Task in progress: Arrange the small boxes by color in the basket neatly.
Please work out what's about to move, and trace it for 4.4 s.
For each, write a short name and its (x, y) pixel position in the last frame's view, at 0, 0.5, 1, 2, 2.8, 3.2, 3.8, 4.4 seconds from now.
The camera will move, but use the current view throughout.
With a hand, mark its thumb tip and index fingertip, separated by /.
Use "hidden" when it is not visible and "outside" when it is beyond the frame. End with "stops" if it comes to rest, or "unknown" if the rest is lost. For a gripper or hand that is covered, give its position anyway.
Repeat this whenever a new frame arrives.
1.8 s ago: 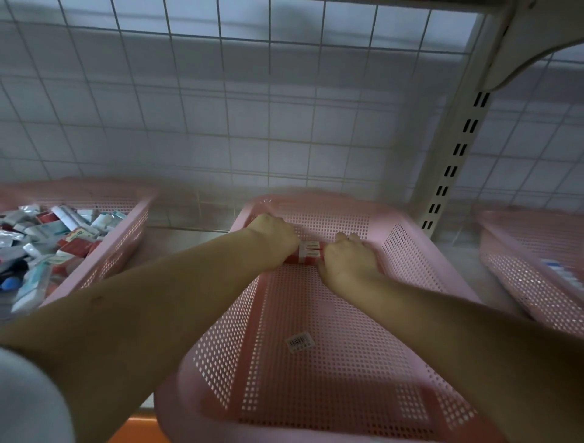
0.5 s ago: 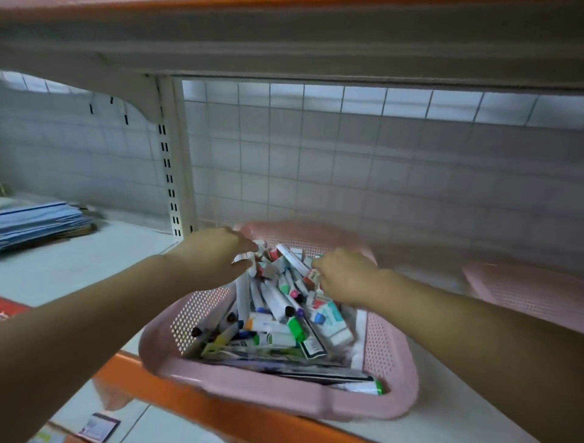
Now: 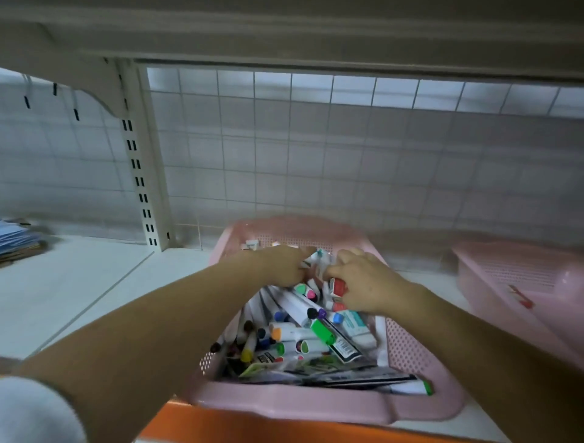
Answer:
small red boxed eraser: (338, 287) (325, 281) (322, 267) (488, 233) (551, 314) (518, 306) (505, 306) (509, 310)
small red boxed eraser: hidden hidden (304, 240) (438, 228) (507, 257) (499, 256) (502, 258) (507, 261)
left hand: (312, 269)/(317, 247) (313, 266)/(302, 274) (303, 240)/(297, 240) (439, 223)/(437, 223) (505, 255)/(505, 262) (495, 251)/(499, 260) (496, 255)/(499, 261) (504, 259)/(504, 261)
right hand: (335, 291)/(317, 272) (335, 287)/(316, 282) (329, 274)/(322, 265) (486, 251)/(481, 228) (538, 315)/(531, 303) (506, 308)/(494, 294) (498, 306)/(493, 304) (529, 304)/(520, 300)

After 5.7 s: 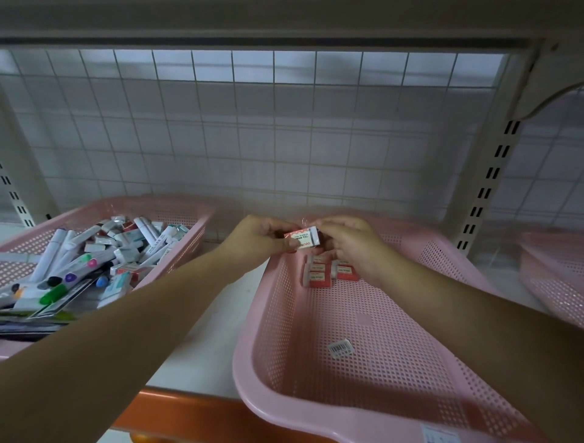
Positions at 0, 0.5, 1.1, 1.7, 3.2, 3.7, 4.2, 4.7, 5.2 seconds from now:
small red boxed eraser: (302, 238) (342, 251) (342, 281) (343, 281) hidden hidden hidden hidden hidden
white marker with teal end: hidden hidden hidden hidden (125, 232) (124, 224) (83, 193) (45, 221) (47, 226)
white marker with red end: hidden hidden hidden hidden hidden hidden hidden (147, 242) (107, 214)
left hand: (297, 244)/(306, 220) (311, 236)/(310, 236) (316, 279)/(315, 259) (314, 270)/(315, 260) (46, 243)/(62, 234) (78, 228)/(89, 232) (73, 193)/(83, 211) (53, 186)/(42, 199) (74, 196)/(61, 202)
right hand: (312, 223)/(305, 227) (342, 251)/(328, 238) (347, 299)/(336, 266) (344, 285)/(346, 272) (154, 238)/(154, 246) (142, 237)/(152, 238) (99, 190)/(94, 192) (142, 245)/(147, 251) (106, 214)/(100, 223)

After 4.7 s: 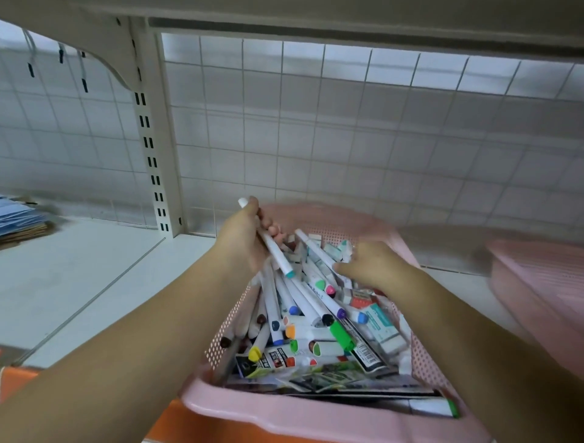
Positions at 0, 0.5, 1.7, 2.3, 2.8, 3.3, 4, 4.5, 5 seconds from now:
white marker with teal end: (267, 238) (280, 246) (270, 239) (263, 230) (267, 231) (254, 230) (257, 234) (259, 236) (260, 238)
white marker with red end: (347, 263) (329, 234) (282, 239) (276, 231) (280, 231) (271, 233) (272, 239) (274, 242) (272, 244)
white marker with orange end: hidden hidden hidden (303, 206) (282, 218) (278, 227) (278, 230) stops
white marker with maroon end: hidden hidden hidden hidden hidden hidden (315, 224) (290, 235) (285, 237)
left hand: (258, 197)/(263, 213) (287, 210)/(291, 219) (276, 208)/(279, 203) (274, 203)/(276, 189) (277, 202)/(285, 194) (270, 210)/(270, 196) (276, 215)/(273, 199) (284, 214)/(280, 207) (289, 225)/(283, 205)
right hand: (337, 265)/(352, 274) (323, 232)/(324, 243) (339, 269)/(334, 271) (311, 228)/(304, 211) (297, 237)/(287, 218) (322, 233)/(307, 225) (313, 234)/(312, 232) (289, 245)/(291, 257) (280, 240)/(279, 226)

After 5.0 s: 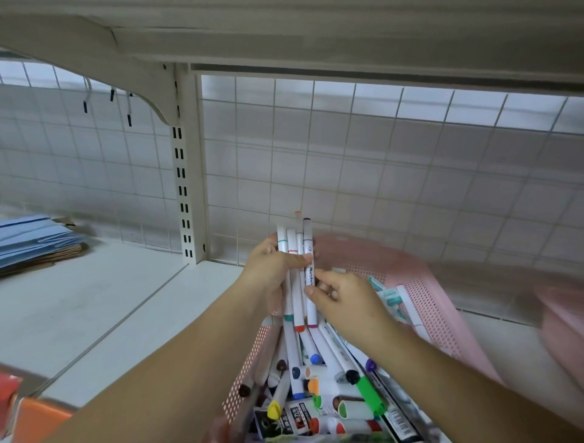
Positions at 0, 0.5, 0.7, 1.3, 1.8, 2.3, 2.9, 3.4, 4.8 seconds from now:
white marker with teal end: (285, 274) (328, 264) (424, 271) outside outside outside hidden hidden hidden
white marker with red end: (296, 279) (339, 268) (440, 278) outside outside outside hidden hidden hidden
white marker with orange end: (302, 269) (351, 256) (458, 263) outside hidden outside outside outside hidden
white marker with maroon end: (310, 273) (360, 262) (468, 269) hidden hidden outside hidden hidden hidden
left hand: (314, 260)/(309, 239) (365, 249)/(364, 221) (472, 254)/(473, 218) unknown
right hand: (305, 277)/(304, 261) (389, 252)/(378, 234) (515, 274)/(494, 256) unknown

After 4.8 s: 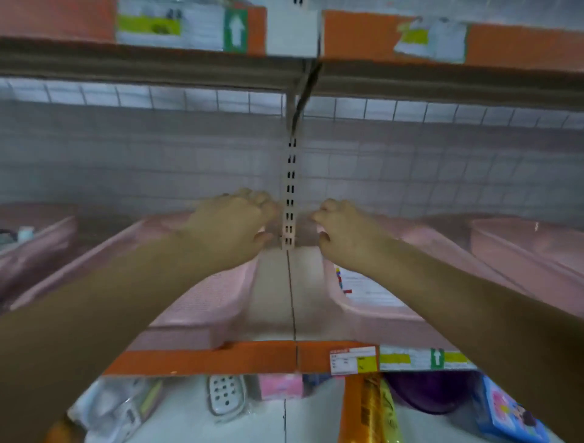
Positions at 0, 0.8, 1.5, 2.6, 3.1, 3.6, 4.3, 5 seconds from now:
small teal and white boxed eraser: hidden hidden hidden (15, 242) outside outside (124, 198) (200, 233)
small teal and white boxed eraser: hidden hidden outside (4, 232) outside outside (124, 186) (163, 213)
left hand: (273, 228)/(284, 203) outside outside outside outside outside (116, 192)/(117, 188) (158, 215)/(159, 211)
right hand: (324, 234)/(312, 221) outside (26, 237)/(26, 235) (43, 242)/(51, 241) (22, 219)/(33, 216) (12, 192)/outside (155, 212)/(147, 187) (220, 233)/(218, 228)

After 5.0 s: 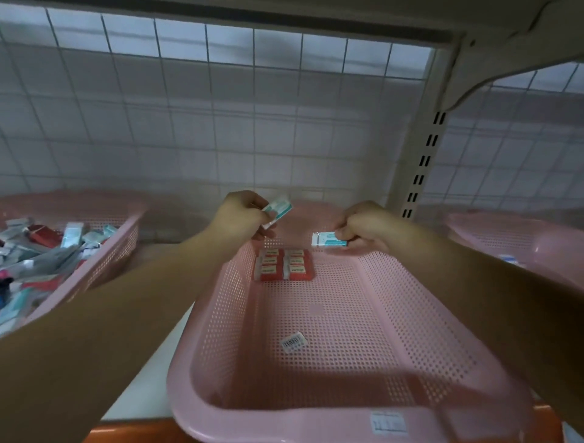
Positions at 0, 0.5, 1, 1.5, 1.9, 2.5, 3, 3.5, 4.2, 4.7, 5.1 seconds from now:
small teal and white boxed eraser: (328, 239) (330, 257) (320, 257) (323, 255) (323, 255) (323, 255) (323, 255) (323, 255) (323, 255) hidden hidden
small teal and white boxed eraser: (276, 212) (276, 214) (277, 216) (281, 216) (288, 220) (299, 215) (299, 219) (324, 263) (329, 267) hidden hidden
left hand: (272, 215)/(272, 209) (271, 217)/(272, 214) (273, 220)/(273, 216) (277, 216)/(278, 207) (274, 215)/(280, 207) (277, 217)/(286, 214) (277, 214)/(283, 219) (275, 263)/(271, 264) (268, 219)/(268, 214) (24, 213)/(41, 205) outside
right hand: (341, 237)/(331, 230) (334, 241)/(329, 242) (334, 253)/(327, 253) (324, 200)/(309, 192) (296, 226)/(290, 208) (308, 207)/(300, 210) (300, 230)/(297, 216) (333, 270)/(334, 256) (326, 233)/(317, 233) (133, 200)/(128, 191) (93, 232)/(99, 233)

